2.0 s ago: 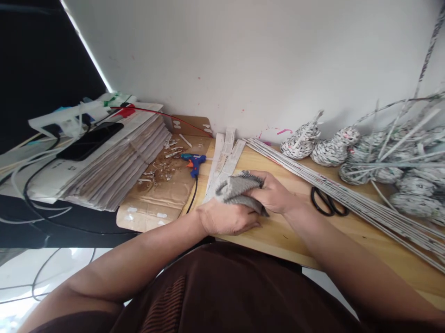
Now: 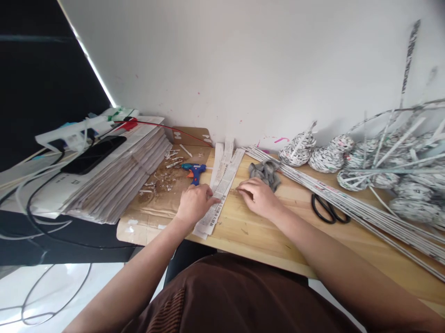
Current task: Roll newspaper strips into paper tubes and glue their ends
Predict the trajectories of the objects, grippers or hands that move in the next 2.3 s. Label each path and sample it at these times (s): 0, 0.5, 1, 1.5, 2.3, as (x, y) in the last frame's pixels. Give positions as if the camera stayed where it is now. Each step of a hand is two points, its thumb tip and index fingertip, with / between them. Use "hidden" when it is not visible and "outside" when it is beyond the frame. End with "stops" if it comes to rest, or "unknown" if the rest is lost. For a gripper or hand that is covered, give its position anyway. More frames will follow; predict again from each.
newspaper strip with green print: (222, 191) (222, 191) (222, 191) (217, 189) (241, 170)
left hand: (217, 197)/(210, 196) (217, 195)/(210, 198) (209, 192)/(205, 186) (200, 188)/(197, 180) (213, 191)/(218, 188)
right hand: (241, 190)/(236, 192) (241, 190)/(236, 193) (233, 189)/(220, 182) (227, 189)/(221, 190) (255, 148)/(254, 158)

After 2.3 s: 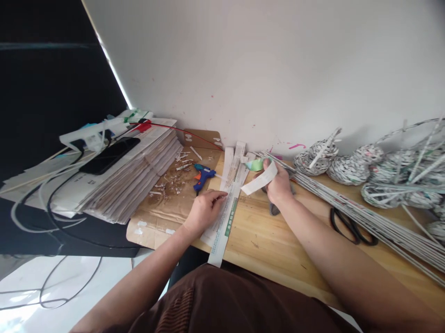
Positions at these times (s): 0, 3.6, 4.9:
newspaper strip with green print: (256, 181) (220, 231) (216, 213)
left hand: (223, 198)/(228, 195) (134, 282)/(122, 297) (236, 176)/(227, 173)
right hand: (269, 156)/(267, 166) (246, 172)/(240, 176) (255, 167)/(245, 173)

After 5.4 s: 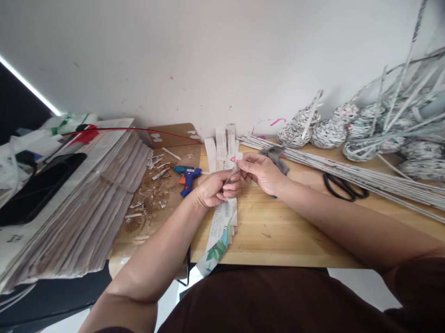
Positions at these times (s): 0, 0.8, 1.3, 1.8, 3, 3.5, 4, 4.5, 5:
gray cloth: (274, 161) (267, 172) (267, 177) (269, 182) stops
left hand: (239, 173)/(232, 179) (237, 165)/(235, 172) (243, 172)/(240, 174) (243, 170)/(244, 173) (249, 171)/(245, 178) (248, 171)/(243, 179) (248, 171)/(245, 179) (248, 173)/(243, 180) (246, 170)/(243, 177)
right hand: (238, 163)/(240, 168) (253, 161)/(261, 143) (265, 163)/(266, 169) (259, 149)/(250, 157) (248, 169)/(243, 175) (246, 172)/(242, 177) (248, 169)/(246, 178) (246, 172)/(243, 174) (247, 173)/(244, 174)

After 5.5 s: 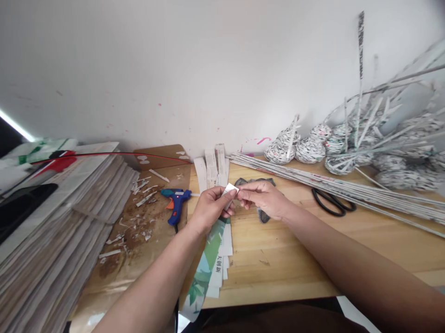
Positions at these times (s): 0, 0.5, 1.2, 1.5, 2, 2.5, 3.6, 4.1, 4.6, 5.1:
right hand: (238, 194)/(232, 194) (237, 195)/(235, 195) (240, 188)/(238, 190) (239, 188)/(241, 192) (246, 181)/(247, 189) (252, 180)/(252, 184) (239, 191)/(236, 196) (240, 192)/(238, 198) (238, 192)/(233, 194) (239, 187)/(240, 194)

